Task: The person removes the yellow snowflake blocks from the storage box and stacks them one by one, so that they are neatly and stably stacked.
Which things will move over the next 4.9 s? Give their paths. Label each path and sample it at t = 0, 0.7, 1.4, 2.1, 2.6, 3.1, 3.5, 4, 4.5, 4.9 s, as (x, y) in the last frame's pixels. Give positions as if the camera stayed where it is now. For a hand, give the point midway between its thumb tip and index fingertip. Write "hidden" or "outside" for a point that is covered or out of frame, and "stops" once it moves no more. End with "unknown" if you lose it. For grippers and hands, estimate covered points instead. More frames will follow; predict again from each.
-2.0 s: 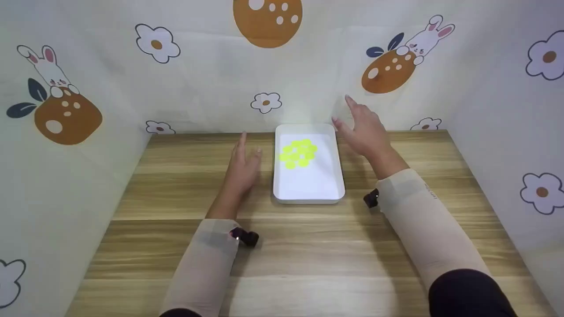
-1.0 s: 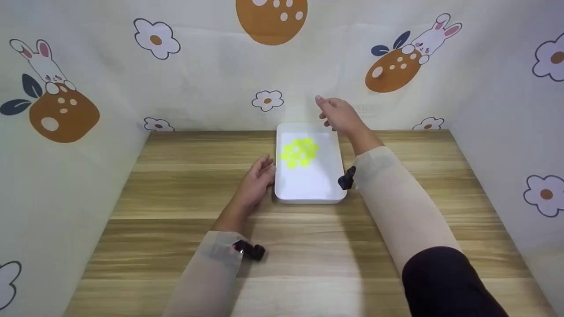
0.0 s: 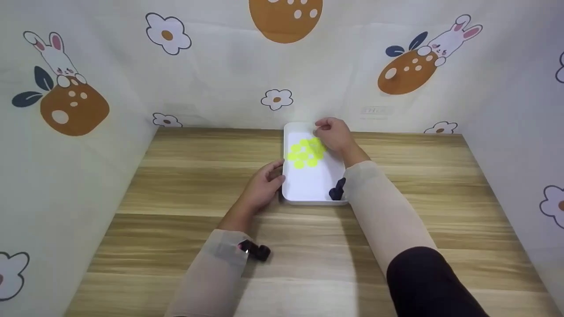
yellow snowflake block: (315, 141) (315, 141) (315, 139) (318, 128) (339, 123) (361, 129) (371, 138) (375, 149) stops
right hand: (312, 131) (313, 142) (313, 140) (317, 123) (339, 118) (362, 124) (371, 134) (376, 147) stops

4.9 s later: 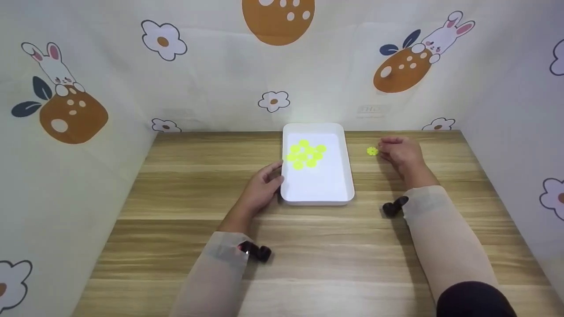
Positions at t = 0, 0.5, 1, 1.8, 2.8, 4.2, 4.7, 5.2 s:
yellow snowflake block: (322, 148) (322, 148) (322, 148) (322, 148) (320, 148) (318, 141) (322, 125) (338, 122)
right hand: (375, 146) (362, 135) (339, 125) (314, 132) (318, 149) (315, 145) (317, 126) (335, 124)

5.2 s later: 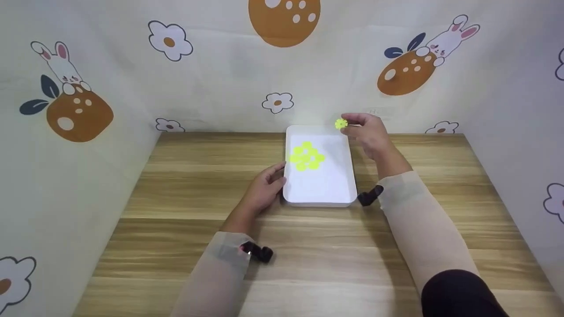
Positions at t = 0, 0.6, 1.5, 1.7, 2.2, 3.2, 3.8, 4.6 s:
yellow snowflake block: (341, 124) (368, 127) (380, 147) (378, 150) (376, 153) stops
right hand: (338, 126) (364, 130) (379, 148) (378, 150) (378, 153) (367, 142) (335, 133) (315, 140)

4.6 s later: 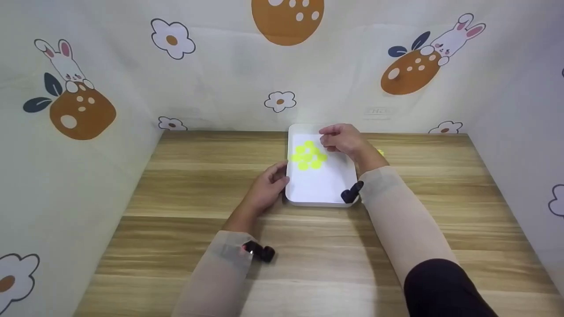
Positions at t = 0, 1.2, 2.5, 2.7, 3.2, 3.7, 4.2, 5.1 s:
yellow snowflake block: (322, 157) (321, 157) (321, 153) (319, 150) (326, 131) (342, 129) (367, 131) (383, 145)
right hand: (317, 140) (318, 158) (318, 157) (316, 153) (319, 131) (336, 129) (363, 130) (382, 144)

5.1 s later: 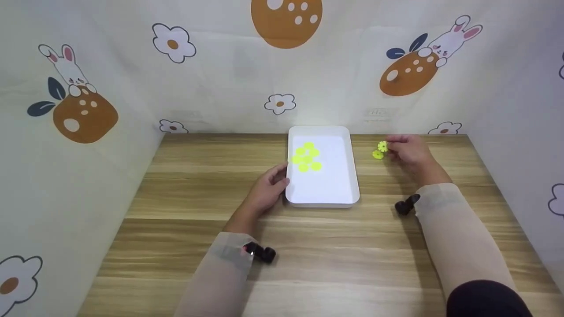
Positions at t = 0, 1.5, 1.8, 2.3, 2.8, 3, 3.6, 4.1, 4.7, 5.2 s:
right hand: (382, 145) (378, 152) (374, 143) (347, 134) (324, 126) (318, 125) (306, 138) (307, 145) stops

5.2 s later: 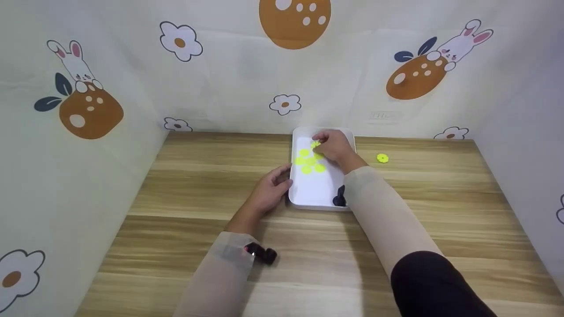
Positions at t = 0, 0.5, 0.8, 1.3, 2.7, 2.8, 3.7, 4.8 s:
yellow snowflake block: (316, 144) (317, 139) (324, 132) (340, 127) (384, 148) (385, 150) (383, 157) hidden
right hand: (311, 148) (313, 138) (320, 130) (337, 127) (384, 149) (385, 151) (386, 156) (356, 139)

